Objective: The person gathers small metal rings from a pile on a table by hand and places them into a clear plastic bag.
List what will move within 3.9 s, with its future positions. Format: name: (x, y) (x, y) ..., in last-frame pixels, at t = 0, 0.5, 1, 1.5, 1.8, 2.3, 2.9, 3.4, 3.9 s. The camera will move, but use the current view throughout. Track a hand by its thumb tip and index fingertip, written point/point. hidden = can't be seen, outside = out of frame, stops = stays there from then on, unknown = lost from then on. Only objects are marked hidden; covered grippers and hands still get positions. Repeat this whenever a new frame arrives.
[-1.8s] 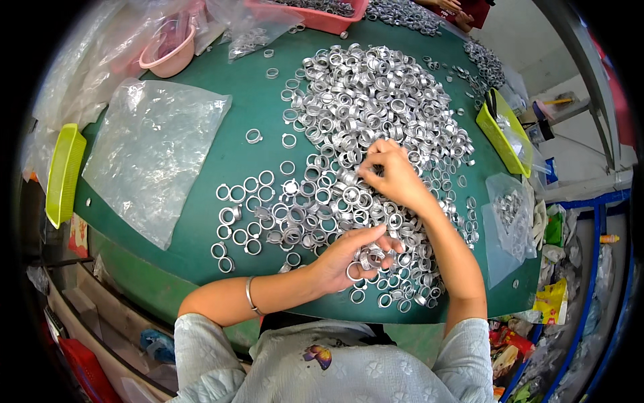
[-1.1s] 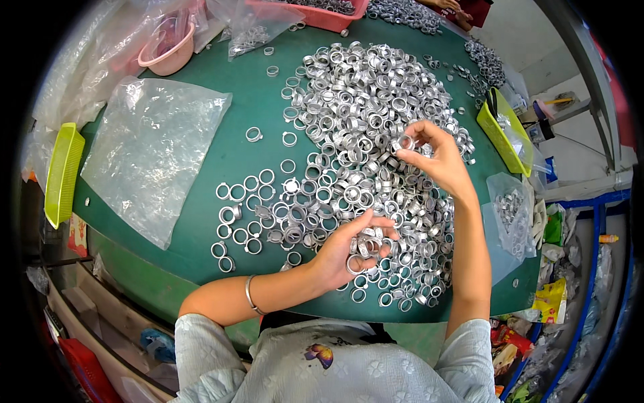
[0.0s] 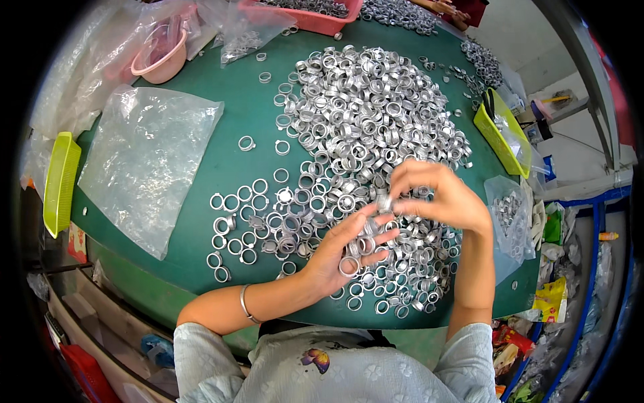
handful of silver metal rings: (359, 248) (362, 247) (363, 243) (366, 246) (368, 244) (367, 245) (366, 243) (361, 241) (374, 261)
silver metal ring: hidden hidden hidden (398, 142) (406, 153) hidden hidden hidden hidden
left hand: (367, 219)/(381, 211) (362, 218)/(380, 211) (356, 213)/(382, 206) (359, 220)/(387, 212) (360, 215)/(388, 209) (356, 212)/(386, 211) (356, 212)/(386, 214) (350, 210)/(386, 211) (379, 231)/(392, 229)
right hand: (397, 203)/(397, 194) (397, 193)/(400, 189) (396, 188)/(396, 184) (404, 143)/(406, 139) (408, 158)/(409, 149) (396, 151)/(403, 150) (416, 144)/(424, 143) (404, 216)/(398, 201) (432, 246)/(431, 230)

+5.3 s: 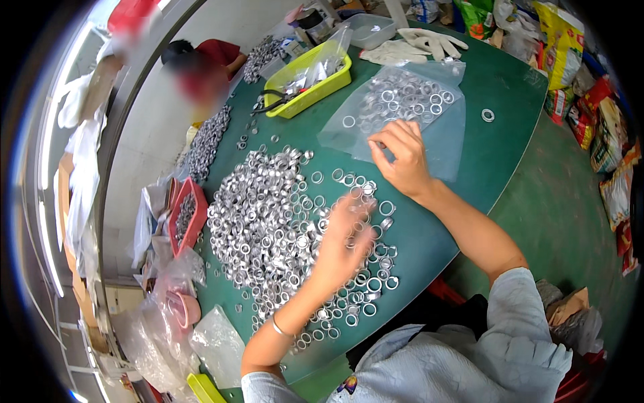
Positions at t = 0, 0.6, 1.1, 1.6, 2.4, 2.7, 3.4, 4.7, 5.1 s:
handful of silver metal rings: hidden hidden hidden hidden (319, 277) (327, 295) stops
left hand: (368, 235)/(366, 206) (341, 289)/(344, 268) (316, 279)/(287, 257) (319, 275)/(336, 259) (300, 271)/(319, 254) (321, 275)/(335, 278) (305, 271)/(331, 252) (321, 277)/(334, 268) (318, 273)/(335, 272)
right hand: (371, 146)/(374, 146) (345, 206)/(348, 199) (327, 204)/(325, 212) (328, 196)/(324, 193) (312, 252)/(305, 240) (307, 250)/(292, 236) (295, 253)/(294, 247) (312, 233)/(312, 225) (313, 221)/(310, 214)

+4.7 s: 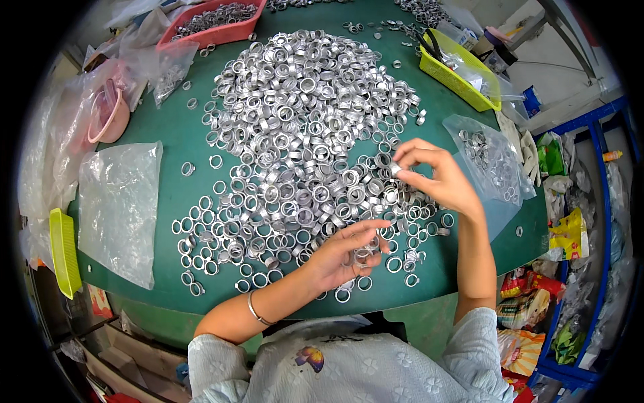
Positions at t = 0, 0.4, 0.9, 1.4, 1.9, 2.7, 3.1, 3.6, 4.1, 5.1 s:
handful of silver metal rings: (365, 252) (365, 253) (363, 262) (371, 259) (371, 259) (362, 261) (368, 263) (361, 264) (364, 266) (366, 263)
left hand: (371, 231)/(384, 230) (368, 222)/(389, 237) (378, 243)/(389, 242) (384, 256)/(396, 241) (383, 258)/(395, 245) (383, 247)/(396, 245) (384, 249)/(398, 242) (380, 247)/(396, 241) (386, 257)/(401, 246) (379, 238)/(399, 231)
right hand: (398, 183)/(402, 176) (390, 167)/(395, 159) (361, 202)/(353, 173) (401, 165)/(401, 145) (386, 113)/(393, 89) (374, 172)/(379, 137) (401, 128)/(401, 122) (391, 155)/(394, 148) (423, 167)/(429, 155) (395, 206)/(395, 203)

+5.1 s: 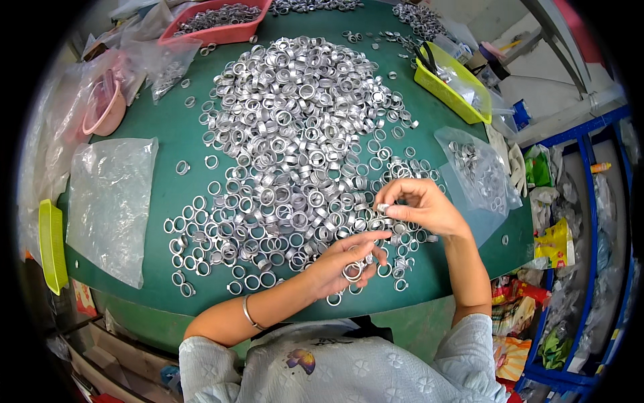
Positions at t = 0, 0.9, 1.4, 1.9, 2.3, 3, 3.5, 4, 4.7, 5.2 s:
handful of silver metal rings: (357, 267) (357, 274) (355, 265) (358, 278) (357, 277) (362, 279) (366, 278) (365, 278) (365, 277) (362, 259)
silver metal ring: hidden hidden hidden hidden hidden hidden hidden hidden (342, 142) (377, 207)
left hand: (371, 242)/(389, 236) (377, 263)/(391, 258) (367, 243)/(380, 242) (375, 267)/(387, 263) (378, 263)/(386, 267) (387, 276)/(392, 280) (387, 270)/(394, 274) (386, 269)/(395, 271) (385, 269)/(394, 273) (358, 225)/(388, 233)
right hand: (387, 212)/(387, 209) (374, 202)/(382, 193) (378, 207)/(380, 199) (368, 220)/(369, 206) (372, 210)/(373, 182) (343, 219)/(334, 201) (331, 158)/(322, 129) (368, 206)/(361, 188) (348, 151)/(352, 144) (383, 209)/(382, 204)

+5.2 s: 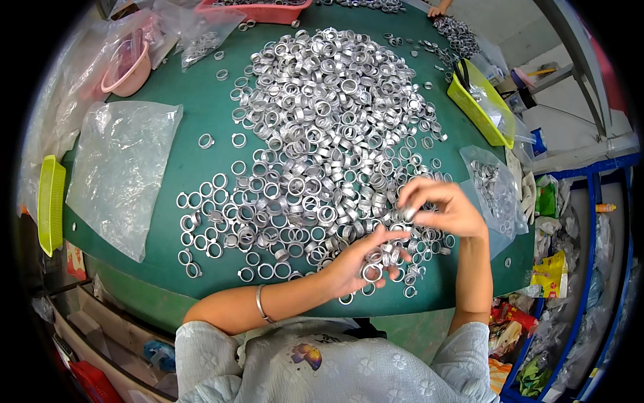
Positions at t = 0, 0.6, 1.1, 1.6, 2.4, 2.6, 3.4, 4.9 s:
handful of silver metal rings: (379, 262) (372, 253) (371, 244) (369, 245) (371, 265) stops
left hand: (382, 228)/(407, 239) (365, 215)/(400, 229) (380, 225)/(388, 207) (373, 217)/(391, 214) (391, 247)/(401, 253) (394, 248)/(403, 252) (394, 252)/(403, 251) (398, 257)/(406, 257)
right hand: (411, 216)/(410, 211) (399, 215)/(392, 195) (393, 173)/(391, 158) (404, 168)/(402, 163) (397, 180)/(390, 171) (372, 155)/(371, 146) (343, 155)/(353, 122) (374, 110)/(387, 94)

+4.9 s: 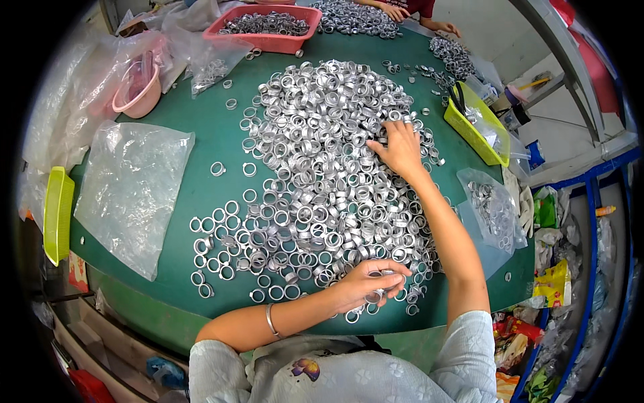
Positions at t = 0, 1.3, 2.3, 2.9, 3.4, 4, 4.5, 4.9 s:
handful of silver metal rings: (378, 287) (376, 278) (374, 274) (375, 276) (377, 269) (388, 260) (412, 264) (449, 201)
left hand: (399, 277)/(408, 277) (387, 258)/(400, 259) (386, 258)/(398, 254) (391, 265)/(400, 258) (375, 245)/(394, 239) (395, 228)/(407, 224) (421, 238)/(429, 241) (463, 186)/(462, 189)
right hand: (376, 138)/(387, 122) (398, 144)/(397, 148) (395, 154)/(394, 150) (394, 144)/(397, 141) (403, 212)/(404, 206) (459, 227)/(443, 223) (460, 240)/(444, 238) (459, 269)/(466, 265)

